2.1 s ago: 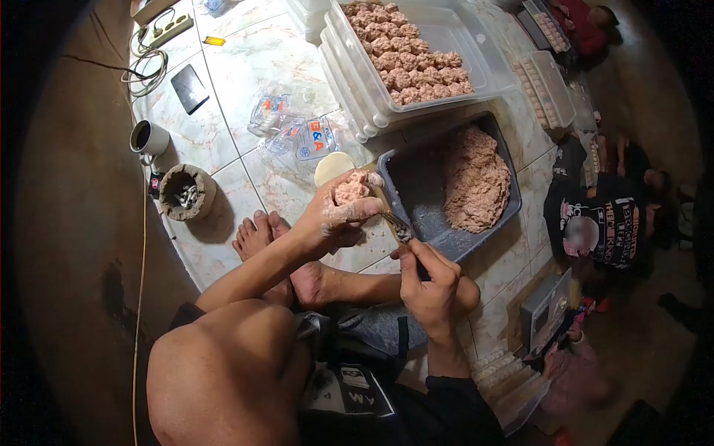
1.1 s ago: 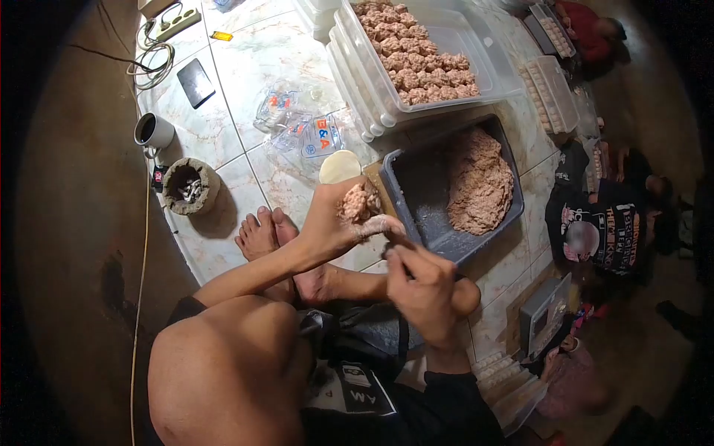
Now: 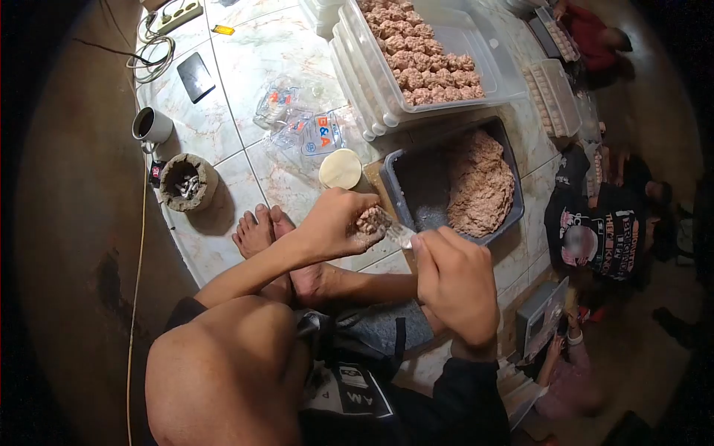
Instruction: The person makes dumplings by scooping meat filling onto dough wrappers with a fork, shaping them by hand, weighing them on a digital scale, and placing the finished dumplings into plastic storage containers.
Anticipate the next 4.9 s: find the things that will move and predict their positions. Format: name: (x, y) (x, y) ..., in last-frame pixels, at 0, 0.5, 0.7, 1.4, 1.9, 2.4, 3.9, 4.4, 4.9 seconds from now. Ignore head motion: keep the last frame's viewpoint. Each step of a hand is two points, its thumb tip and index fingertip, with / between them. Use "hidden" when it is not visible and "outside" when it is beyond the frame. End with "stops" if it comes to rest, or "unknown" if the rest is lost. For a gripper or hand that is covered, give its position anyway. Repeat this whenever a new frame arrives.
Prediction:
metal fork with blue handle: (406, 239) (408, 241) (456, 209) (426, 217) (426, 217) (426, 217) (426, 217) (428, 216) (445, 213)
meat dumpling in round wrapper: (370, 221) (373, 218) (365, 211) (328, 241) (344, 210) (329, 202) (447, 44) hidden hidden
meat dumpling in round wrapper: hidden hidden hidden hidden hidden hidden (344, 158) (349, 167) (321, 158)
left hand: (375, 236)/(374, 216) (382, 233)/(374, 215) (382, 224)/(371, 205) (360, 229)/(343, 216) (382, 227)/(362, 213) (360, 203)/(345, 182) (365, 194)/(358, 178) (346, 190)/(344, 183) (330, 156)/(324, 157)
right hand: (415, 242)/(418, 249) (425, 239)/(422, 240) (467, 216)/(466, 222) (346, 223)/(347, 219) (456, 29)/(470, 35) (455, 23)/(462, 12) (448, 24)/(461, 19) (426, 226)/(431, 223) (437, 217)/(442, 214)

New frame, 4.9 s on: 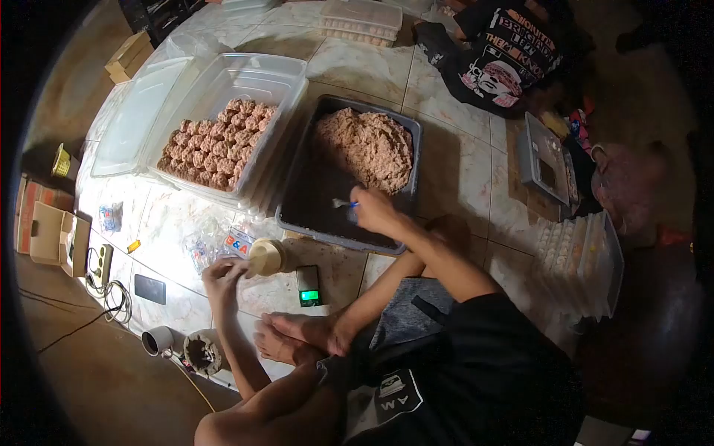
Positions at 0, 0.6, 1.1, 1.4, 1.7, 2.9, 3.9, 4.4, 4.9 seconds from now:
metal fork with blue handle: (350, 204) (431, 186) (421, 181) (401, 178) (386, 188) (412, 170) (293, 257) (294, 238) (307, 241)
meat dumpling in round wrapper: (240, 268) (258, 257) (281, 271) (283, 269) (287, 259) (274, 271) (274, 267) (294, 273) (277, 268)
left hand: (240, 262)/(241, 265) (239, 245)/(256, 233) (269, 258)/(279, 249) (270, 255)/(281, 244) (269, 249)/(282, 240) (243, 262)/(268, 243) (234, 264)/(267, 243) (249, 256)/(293, 243) (298, 268)/(283, 248)
right hand: (356, 209)/(357, 203) (420, 189)/(423, 187) (413, 180)/(414, 184) (400, 177)/(402, 178) (383, 187)/(381, 177) (409, 164)/(412, 163) (310, 256)/(312, 252) (300, 251)/(308, 249) (319, 246)/(316, 252)

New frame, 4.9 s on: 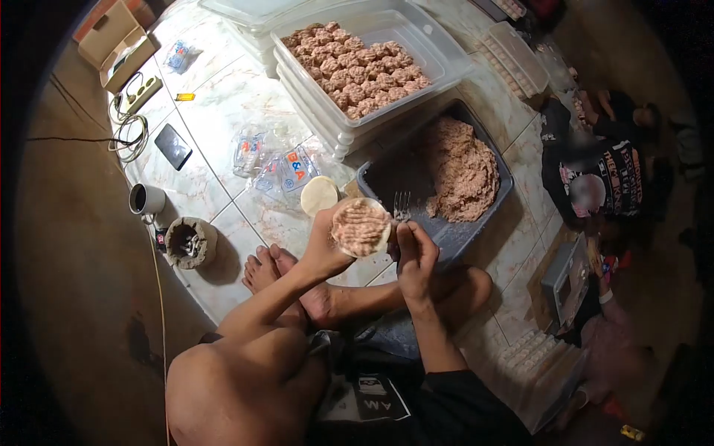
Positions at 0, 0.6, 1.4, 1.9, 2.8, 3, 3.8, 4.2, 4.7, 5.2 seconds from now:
metal fork with blue handle: (402, 221) (397, 264) (412, 249) (380, 265) (379, 250) (400, 246) (481, 202) (488, 215) stops
meat dumpling in round wrapper: (360, 226) (350, 225) (334, 226) (339, 229) (351, 241) (353, 235) (313, 226) (337, 221) (358, 246) (381, 280)
left hand: (377, 239)/(373, 210) (377, 247)/(365, 210) (375, 245)/(349, 222) (380, 247)/(351, 235) (369, 258)/(361, 242) (366, 257)/(353, 245) (348, 233)/(324, 236) (373, 254)/(354, 199) (266, 217)/(272, 216) (278, 237)/(279, 235)
right hand: (398, 229)/(390, 232) (391, 257)/(386, 241) (407, 256)/(406, 254) (377, 269)/(380, 270) (387, 257)/(388, 257) (409, 253)/(414, 253) (479, 202)/(483, 197) (371, 255)/(372, 197) (355, 254)/(348, 232) (374, 281)/(370, 266)

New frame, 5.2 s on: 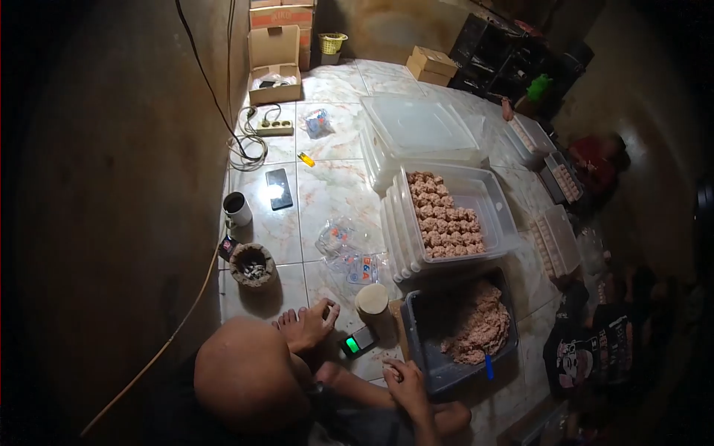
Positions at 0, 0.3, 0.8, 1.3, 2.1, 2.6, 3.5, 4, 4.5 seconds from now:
meat dumpling in round wrapper: (392, 374) (384, 374) (373, 354) (380, 349) (365, 332) (403, 282) (461, 196) hidden hidden
left hand: (329, 308)/(327, 308) (334, 308)/(331, 307) (341, 310)/(333, 306) (340, 308)/(335, 305) (335, 306)/(332, 306) (334, 306)/(331, 304) (333, 309)/(328, 308) (336, 305)/(334, 306) (382, 309)/(389, 300)
right hand: (386, 372)/(388, 361) (376, 375)/(381, 363) (367, 354)/(370, 344) (377, 354)/(382, 342) (379, 357)/(383, 340) (361, 341)/(360, 336) (450, 173)/(456, 188) (510, 292)/(523, 291) (488, 376)/(489, 373)

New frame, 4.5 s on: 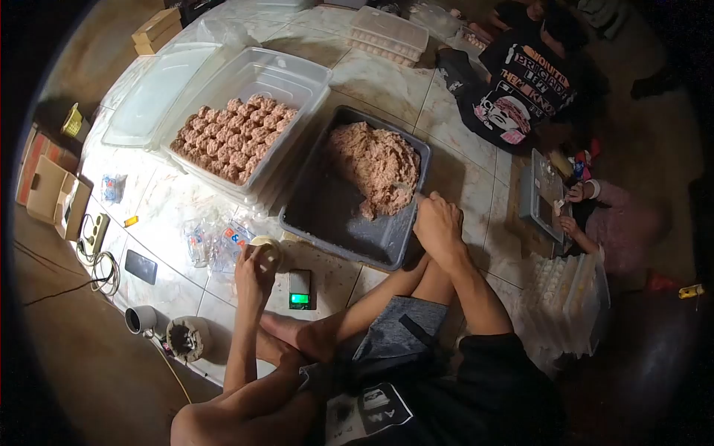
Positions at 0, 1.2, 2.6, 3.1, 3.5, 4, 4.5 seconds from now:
metal fork with blue handle: (424, 198) (359, 240) (314, 271) (322, 261) (367, 236) (306, 266) (319, 275)
meat dumpling in round wrapper: (263, 250) (291, 267) (283, 252) (277, 255) (285, 256) (282, 261) (268, 252)
left hand: (272, 258)/(268, 246) (274, 251)/(287, 243) (251, 247)/(277, 228) (270, 242)/(282, 234) (262, 245)/(275, 244) (238, 248)/(283, 240) (229, 254)/(250, 238)
right hand: (425, 210)/(423, 205) (369, 240)/(366, 237) (317, 273)/(313, 284) (329, 257)/(329, 249) (371, 239)/(377, 239) (311, 265)/(314, 262) (323, 279)/(324, 281)

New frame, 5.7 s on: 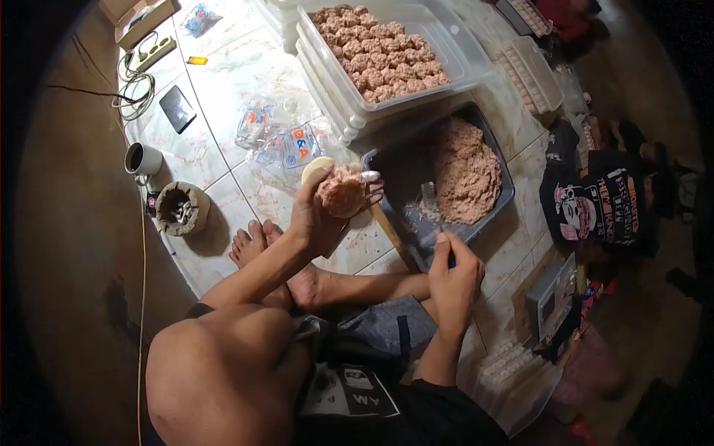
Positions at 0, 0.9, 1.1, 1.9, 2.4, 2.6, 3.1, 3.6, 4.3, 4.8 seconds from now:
metal fork with blue handle: (438, 225) (423, 216) (394, 214) (389, 253) (405, 233) (412, 234) (414, 236) (387, 265) (408, 251) (489, 187)
meat dumpling in round wrapper: (343, 193) (346, 200) (372, 233) (366, 223) (336, 182) (356, 205) (346, 202) (355, 217) (357, 215) (373, 241)
left hand: (327, 164)/(363, 167) (309, 151)/(373, 174) (342, 169)/(390, 192) (383, 234)/(368, 218) (387, 221)/(361, 182) (391, 236)/(370, 188) (382, 229)/(367, 196) (395, 252)/(368, 225) (361, 225)/(352, 212) (386, 258)/(371, 241)
right hand: (443, 236)/(443, 232) (411, 215)/(422, 205) (385, 217)/(391, 218) (371, 250)/(369, 242) (410, 245)/(409, 233) (420, 246)/(417, 234) (418, 253)/(416, 246) (385, 265)/(387, 257) (411, 252)/(414, 246) (486, 191)/(491, 181)

